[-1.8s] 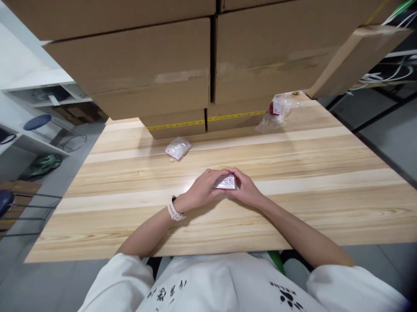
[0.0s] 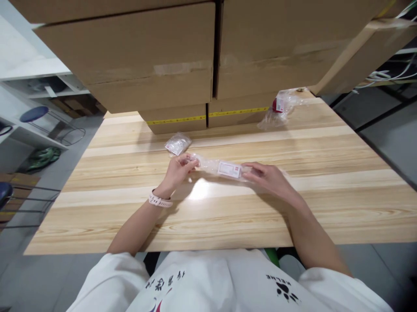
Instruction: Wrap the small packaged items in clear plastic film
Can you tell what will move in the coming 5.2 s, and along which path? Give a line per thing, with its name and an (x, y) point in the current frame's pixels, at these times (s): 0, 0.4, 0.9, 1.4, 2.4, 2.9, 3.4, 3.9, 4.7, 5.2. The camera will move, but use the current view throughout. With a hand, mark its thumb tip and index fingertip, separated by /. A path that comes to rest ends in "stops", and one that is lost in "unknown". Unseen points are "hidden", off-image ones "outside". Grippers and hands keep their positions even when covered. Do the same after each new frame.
small red and white box: (229, 170) (221, 174) (220, 174) (224, 176) (211, 179) (214, 176) (223, 182) (239, 176) (251, 191) (262, 157)
clear plastic film sheet: (222, 169) (227, 175) (218, 166) (224, 163) (228, 191) (202, 192) (201, 190) (206, 198) (235, 196) (269, 152)
left hand: (201, 163)/(197, 167) (181, 167)/(177, 176) (187, 152)/(192, 147) (221, 178)/(222, 178) (200, 210)/(204, 216) (146, 224)/(157, 226) (193, 200)/(192, 197) (171, 190)/(164, 194) (236, 171)/(230, 163) (201, 169)/(199, 164)
right hand: (244, 175)/(240, 169) (273, 161)/(272, 162) (245, 159)/(239, 153) (240, 166)/(236, 162) (210, 189)/(204, 176) (214, 181)/(206, 175) (226, 187)/(216, 180) (239, 173)/(232, 164) (250, 200)/(236, 188) (258, 161)/(254, 152)

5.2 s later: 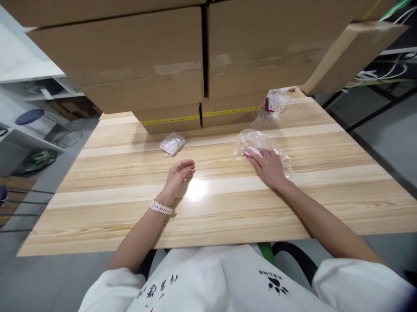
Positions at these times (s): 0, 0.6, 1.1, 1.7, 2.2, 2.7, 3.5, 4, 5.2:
small red and white box: (253, 154) (273, 109) hidden hidden (262, 108) stops
clear plastic film sheet: (259, 149) (283, 111) (278, 106) (276, 102) (273, 109) stops
small red and white box with metal clips: (173, 144) (173, 144) (173, 144) (173, 144) (187, 150) (198, 170) (209, 171) (191, 170) (210, 174)
clear plastic film sheet: (173, 144) (173, 144) (173, 144) (173, 144) (187, 150) (200, 167) (214, 161) (219, 157) (218, 167)
left hand: (195, 167)/(192, 162) (194, 166)/(192, 164) (194, 164)/(194, 166) (191, 166)/(192, 166) (190, 155)/(188, 146) (194, 161)/(203, 164) (202, 169)/(202, 161) (196, 169)/(196, 160) (209, 180)/(201, 166)
right hand: (251, 159)/(248, 151) (277, 111)/(276, 110) (267, 97)/(271, 97) (266, 113)/(270, 104) (242, 159)/(237, 155) (199, 181)/(206, 149) (216, 156)/(218, 167) (232, 149)/(234, 151) (215, 179)/(217, 177)

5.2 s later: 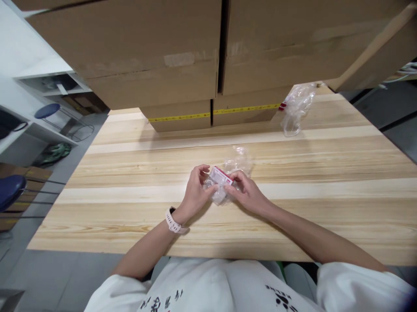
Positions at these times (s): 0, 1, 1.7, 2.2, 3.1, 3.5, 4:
small red and white box with metal clips: (220, 179) (225, 177) (225, 188) (223, 183) (222, 189) (221, 196) (209, 204)
clear plastic film sheet: (229, 172) (218, 169) (219, 180) (236, 191) (239, 201) (239, 203) (221, 200)
left hand: (219, 185)/(210, 170) (173, 159)/(165, 156) (220, 195)/(226, 188) (221, 198)/(225, 188) (215, 205)/(223, 201) (221, 214)/(222, 181) (202, 213)/(205, 218)
right hand: (225, 185)/(228, 182) (236, 181)/(233, 178) (234, 191)/(233, 180) (282, 209)/(280, 204) (244, 184)/(244, 180) (245, 181)/(248, 184) unknown

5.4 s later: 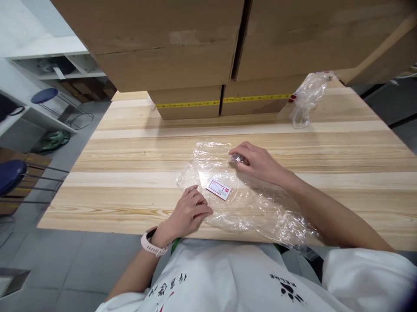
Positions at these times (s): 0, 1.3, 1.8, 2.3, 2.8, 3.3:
small red and white box with metal clips: (220, 189) (233, 181) (241, 178) (264, 196) (278, 179) (295, 153)
clear plastic film sheet: (238, 195) (202, 184) (199, 192) (216, 183) (256, 176) (276, 159)
left hand: (208, 208)/(212, 215) (152, 188)/(162, 178) (144, 247)/(145, 261) (215, 177)/(211, 180) (252, 163)/(265, 164) (287, 158)/(285, 144)
right hand: (234, 165)/(226, 161) (227, 187)/(220, 175) (235, 182)/(228, 172) (249, 200)/(237, 177) (250, 183)/(261, 155) (265, 156)/(274, 137)

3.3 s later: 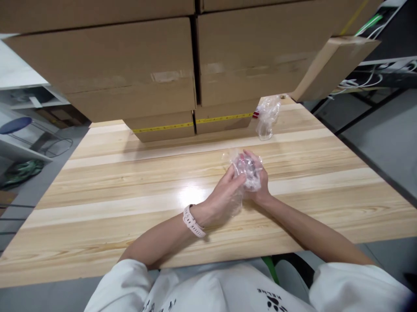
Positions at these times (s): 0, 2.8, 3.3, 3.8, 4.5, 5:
purple item in clear plastic: hidden (124, 137) (125, 137) (127, 136) (170, 176) (184, 172)
two small round items in clear film: hidden hidden hidden hidden (167, 169) (176, 165)
right hand: (235, 171)/(241, 152) (227, 158)/(227, 155) (167, 189)/(166, 188) (166, 189)/(163, 194) (181, 172)/(184, 161) (193, 207)/(189, 189)

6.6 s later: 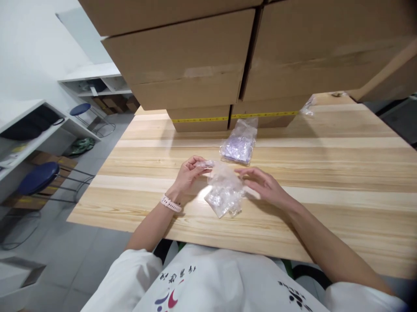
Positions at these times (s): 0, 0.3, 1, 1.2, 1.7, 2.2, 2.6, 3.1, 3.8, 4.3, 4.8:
two small round items in clear film: (224, 192) (232, 190) (249, 187) (246, 189) (238, 190) (234, 188) (236, 192) (239, 194) (236, 189) (240, 189) (241, 191)
left hand: (208, 168)/(204, 164) (235, 200)/(232, 167) (227, 199)/(235, 204) (229, 199)/(234, 204) (180, 189)/(174, 194) (195, 184)/(200, 178) (212, 192)/(212, 194) (211, 179)/(210, 182) (214, 187)/(215, 185) (213, 175)/(211, 178) (219, 162)/(219, 163)
right hand: (243, 185)/(237, 176) (239, 177)/(239, 170) (340, 187)/(363, 184) (262, 193)/(259, 180) (248, 196)/(243, 190) (258, 194)/(258, 194) (263, 203)/(265, 209) (270, 187)/(270, 189) (261, 197)/(258, 194) (272, 187)/(269, 190) (270, 165)/(268, 166)

